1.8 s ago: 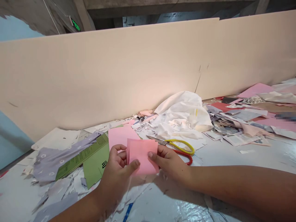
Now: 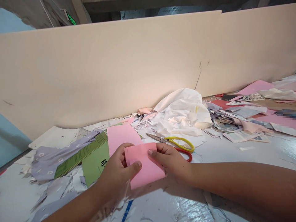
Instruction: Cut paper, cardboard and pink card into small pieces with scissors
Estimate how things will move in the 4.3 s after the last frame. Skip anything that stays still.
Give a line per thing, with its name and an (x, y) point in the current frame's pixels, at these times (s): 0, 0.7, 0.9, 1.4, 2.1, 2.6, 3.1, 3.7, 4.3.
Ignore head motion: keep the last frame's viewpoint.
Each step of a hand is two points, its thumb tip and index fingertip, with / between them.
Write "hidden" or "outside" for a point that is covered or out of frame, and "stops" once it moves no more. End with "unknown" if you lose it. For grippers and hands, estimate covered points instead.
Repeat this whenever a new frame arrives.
pink paper strip: (145, 165) (137, 179) (135, 172) (135, 162) (134, 161) (134, 156) (130, 151) (137, 183) (145, 179)
left hand: (141, 158)/(137, 149) (131, 148)/(129, 157) (127, 144)/(125, 152) (123, 141)/(122, 148) (120, 140)/(120, 147) (119, 139)/(120, 145) (117, 138)/(118, 144) (135, 156)/(136, 162) (137, 152)/(134, 162)
right hand: (148, 151)/(145, 154) (141, 162)/(148, 171) (141, 157)/(148, 166) (145, 151)/(150, 158) (145, 153)/(148, 156) (144, 156)/(149, 158) (143, 157)/(146, 156) (154, 169)/(154, 168) (146, 154)/(151, 159)

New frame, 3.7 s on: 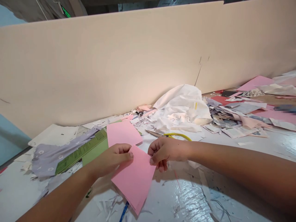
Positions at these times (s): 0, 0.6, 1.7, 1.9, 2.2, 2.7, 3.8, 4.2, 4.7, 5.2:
pink paper strip: (136, 178) (144, 174) (142, 140) (142, 141) (141, 140) (140, 141) (143, 144) (148, 150) (148, 149) (147, 147)
left hand: (134, 152)/(136, 158) (137, 148)/(134, 157) (138, 151)/(138, 155) (138, 152)/(138, 155) (137, 150)/(138, 154) (136, 148)/(138, 154) (138, 150)/(138, 160) (142, 155)/(142, 164) (143, 155)/(142, 164) (141, 153)/(141, 162)
right hand: (153, 164)/(153, 163) (145, 150)/(150, 154) (147, 145)/(149, 143) (147, 144)/(149, 146) (147, 145)/(149, 144) (145, 148)/(146, 147) (150, 144)/(147, 140) (149, 132)/(147, 134) (150, 129)/(149, 135) (151, 127)/(156, 135)

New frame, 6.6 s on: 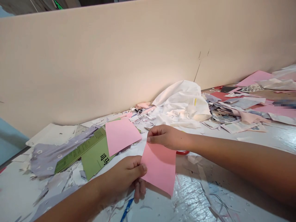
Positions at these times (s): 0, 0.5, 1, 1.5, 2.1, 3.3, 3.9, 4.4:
pink paper strip: (159, 165) (150, 149) (133, 132) (130, 132) (136, 138) (107, 132) (112, 135) (111, 134)
red and yellow scissors: (180, 152) (180, 152) (168, 136) (174, 128) (165, 129) (160, 139) stops
left hand: (149, 165)/(150, 177) (143, 155)/(142, 165) (132, 142)/(132, 149) (130, 142)/(131, 149) (135, 147)/(137, 154) (119, 138)/(124, 141) (122, 141)/(129, 145) (124, 141)/(128, 144)
right hand: (148, 140)/(150, 144) (149, 134)/(155, 137) (176, 149)/(180, 140) (179, 135)/(185, 131) (152, 144)/(159, 139) (159, 153)/(161, 147) (158, 153)/(165, 150) (158, 153)/(164, 150)

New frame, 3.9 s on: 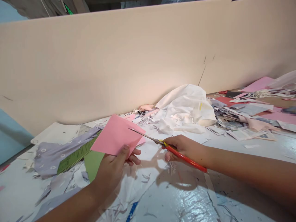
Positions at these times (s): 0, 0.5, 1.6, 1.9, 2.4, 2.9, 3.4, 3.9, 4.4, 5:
pink paper strip: (117, 137) (116, 136) (119, 137) (119, 137) (118, 137) (126, 141) (128, 143) (128, 143) (135, 148) (137, 150)
red and yellow scissors: (165, 145) (165, 144) (165, 146) (165, 147) (165, 148) (164, 149) stops
left hand: (127, 144)/(134, 148) (129, 144)/(133, 147) (129, 145)/(135, 151) (128, 145)/(134, 154) (130, 144)/(135, 152) (136, 152)/(142, 168) (137, 152)/(144, 173) (138, 152)/(144, 171) (142, 159)/(148, 182) (143, 161)/(150, 186)
right hand: (163, 158)/(170, 155) (163, 158)/(169, 155) (161, 158)/(172, 156) (160, 159)/(172, 158) (163, 160)/(171, 161) (163, 161)/(163, 158) (160, 160)/(171, 161) (159, 162)/(169, 164) (162, 166)/(166, 161) (160, 164)/(165, 163)

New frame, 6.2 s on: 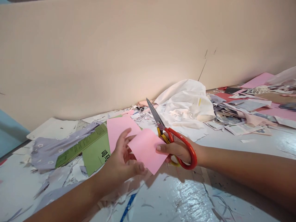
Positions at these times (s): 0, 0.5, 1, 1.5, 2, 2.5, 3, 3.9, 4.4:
pink paper strip: (148, 150) (148, 151) (130, 138) (148, 169) (150, 142) (136, 132) (124, 124) (133, 133) (134, 136)
red and yellow scissors: (165, 130) (163, 136) (160, 141) (162, 135) (175, 128) (167, 128) (169, 133) (165, 139) (165, 140)
left hand: (145, 160)/(130, 129) (136, 145)/(137, 142) (124, 134)/(126, 135) (146, 155)/(143, 148) (143, 152)/(144, 148) unknown
right hand: (157, 148)/(165, 154) (157, 159)/(169, 160) (159, 162)/(168, 162) (153, 153)/(160, 159) (160, 135)/(159, 136) (165, 142)/(167, 137) (168, 145)/(174, 142) (165, 151)/(174, 148) (164, 150)/(175, 148)

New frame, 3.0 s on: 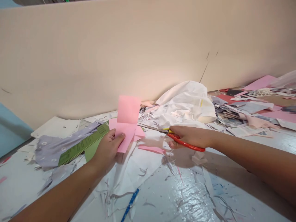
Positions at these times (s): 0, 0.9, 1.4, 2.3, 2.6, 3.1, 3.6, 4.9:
pink paper strip: (127, 123) (135, 133) (136, 135) (135, 134) (136, 128) (141, 138) stops
red and yellow scissors: (170, 134) (167, 139) (167, 140) (168, 139) (167, 138) (166, 142) stops
left hand: (126, 133)/(126, 137) (132, 139)/(130, 144) (132, 139)/(130, 146) (133, 139)/(132, 144) (132, 138)/(132, 141) (136, 142)/(133, 147) (137, 145)/(135, 146) (137, 140)/(132, 152)
right hand: (170, 145)/(176, 142) (167, 151)/(176, 148) (166, 150)/(176, 148) (167, 147)/(173, 149) (167, 147)/(174, 148) (170, 153)/(174, 155) (168, 154)/(172, 155) (165, 154)/(174, 154)

